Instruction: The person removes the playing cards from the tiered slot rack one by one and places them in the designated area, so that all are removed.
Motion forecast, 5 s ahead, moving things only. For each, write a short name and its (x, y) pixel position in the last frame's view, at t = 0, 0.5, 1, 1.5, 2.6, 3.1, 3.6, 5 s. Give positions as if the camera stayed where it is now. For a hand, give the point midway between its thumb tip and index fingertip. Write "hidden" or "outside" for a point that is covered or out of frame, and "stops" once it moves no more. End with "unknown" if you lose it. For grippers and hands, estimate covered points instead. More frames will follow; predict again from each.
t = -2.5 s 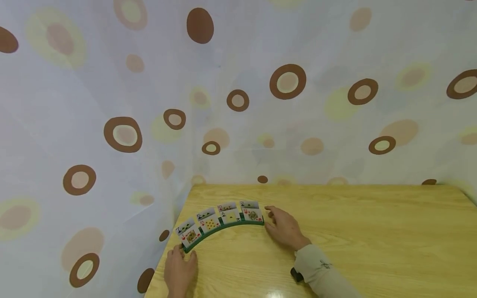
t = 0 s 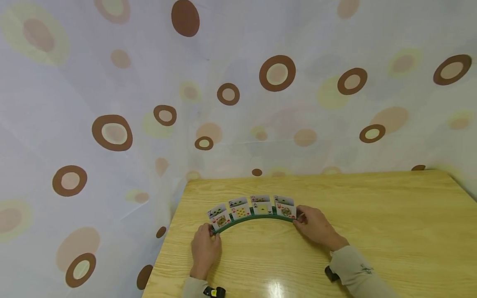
green curved card rack: (253, 216) (267, 218) (282, 218) (288, 217) stops
queen of hearts card: (286, 212) (302, 216) (319, 219) (326, 219) (326, 218) (327, 217) (303, 235) (295, 245)
ace of clubs card: (262, 209) (278, 211) (292, 212) (299, 212) stops
eight of diamonds card: (241, 212) (255, 212) (269, 213) (275, 211) stops
jack of hearts card: (221, 221) (234, 220) (248, 218) (253, 217) stops
two of spades card: (284, 201) (302, 206) (319, 208) (327, 208) (326, 205) stops
ten of diamonds card: (260, 199) (277, 201) (292, 202) (298, 202) stops
left hand: (223, 229) (235, 226) (247, 224) (252, 222) stops
right hand: (296, 216) (312, 223) (327, 227) (334, 226) (338, 224) (339, 221) (316, 237) (310, 244)

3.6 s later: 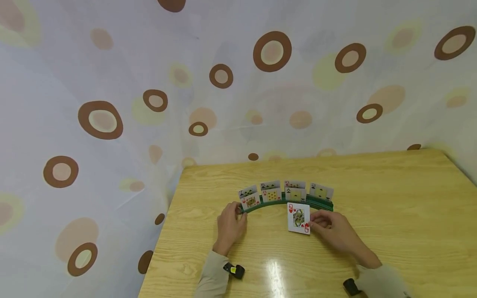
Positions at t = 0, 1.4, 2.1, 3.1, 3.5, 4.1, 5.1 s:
queen of hearts card: (299, 219) (291, 228) stops
ace of clubs card: (295, 195) (295, 195) (295, 195) (295, 195) (296, 194) (305, 194) (315, 224)
right hand: (311, 220) (306, 227) (304, 230) (306, 189) (310, 191) (317, 191) (323, 209)

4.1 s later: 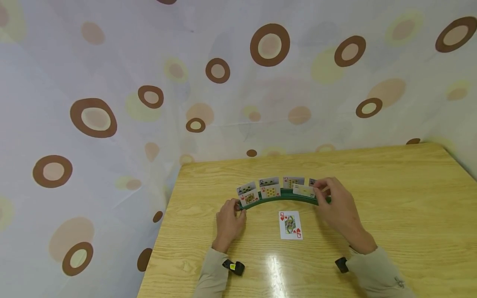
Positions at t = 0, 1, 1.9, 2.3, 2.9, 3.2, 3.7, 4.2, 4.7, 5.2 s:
ace of clubs card: (304, 191) (315, 222) (309, 222) stops
eight of diamonds card: (271, 192) (271, 192) (271, 192) (271, 192) (271, 192) (271, 192) (271, 192) (287, 191) (303, 199) (321, 208)
right hand: (317, 188) (322, 206) (318, 203) (306, 198) (286, 189) (283, 187) (283, 188) (298, 188) (313, 195) (329, 201)

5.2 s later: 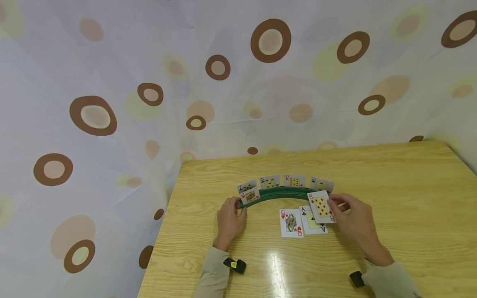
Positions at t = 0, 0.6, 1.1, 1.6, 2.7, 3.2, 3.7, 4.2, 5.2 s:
eight of diamonds card: (322, 207) (335, 216) (337, 222) stops
right hand: (331, 199) (345, 207) (346, 211) (347, 212) (328, 207) (293, 192) (271, 186) (267, 184) (263, 189)

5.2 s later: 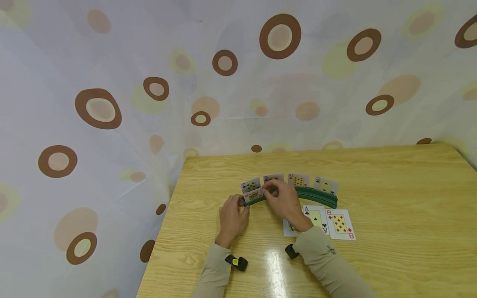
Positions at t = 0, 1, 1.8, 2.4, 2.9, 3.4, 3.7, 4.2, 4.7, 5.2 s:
jack of hearts card: (253, 195) (281, 197) (325, 214) (354, 222) (370, 223) (371, 222) (367, 226) stops
right hand: (267, 188) (293, 191) (334, 202) (361, 209) (377, 209) (376, 209) (374, 210) (369, 208) (354, 200) (341, 186)

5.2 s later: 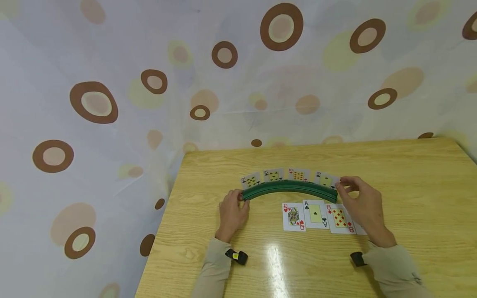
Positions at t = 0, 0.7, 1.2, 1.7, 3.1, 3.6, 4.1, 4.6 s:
two of spades card: (326, 180) (328, 179) (308, 204) (296, 238) (296, 246) stops
right hand: (341, 182) (340, 179) (323, 197) (307, 224) (311, 206) (314, 176) (308, 174) (308, 174)

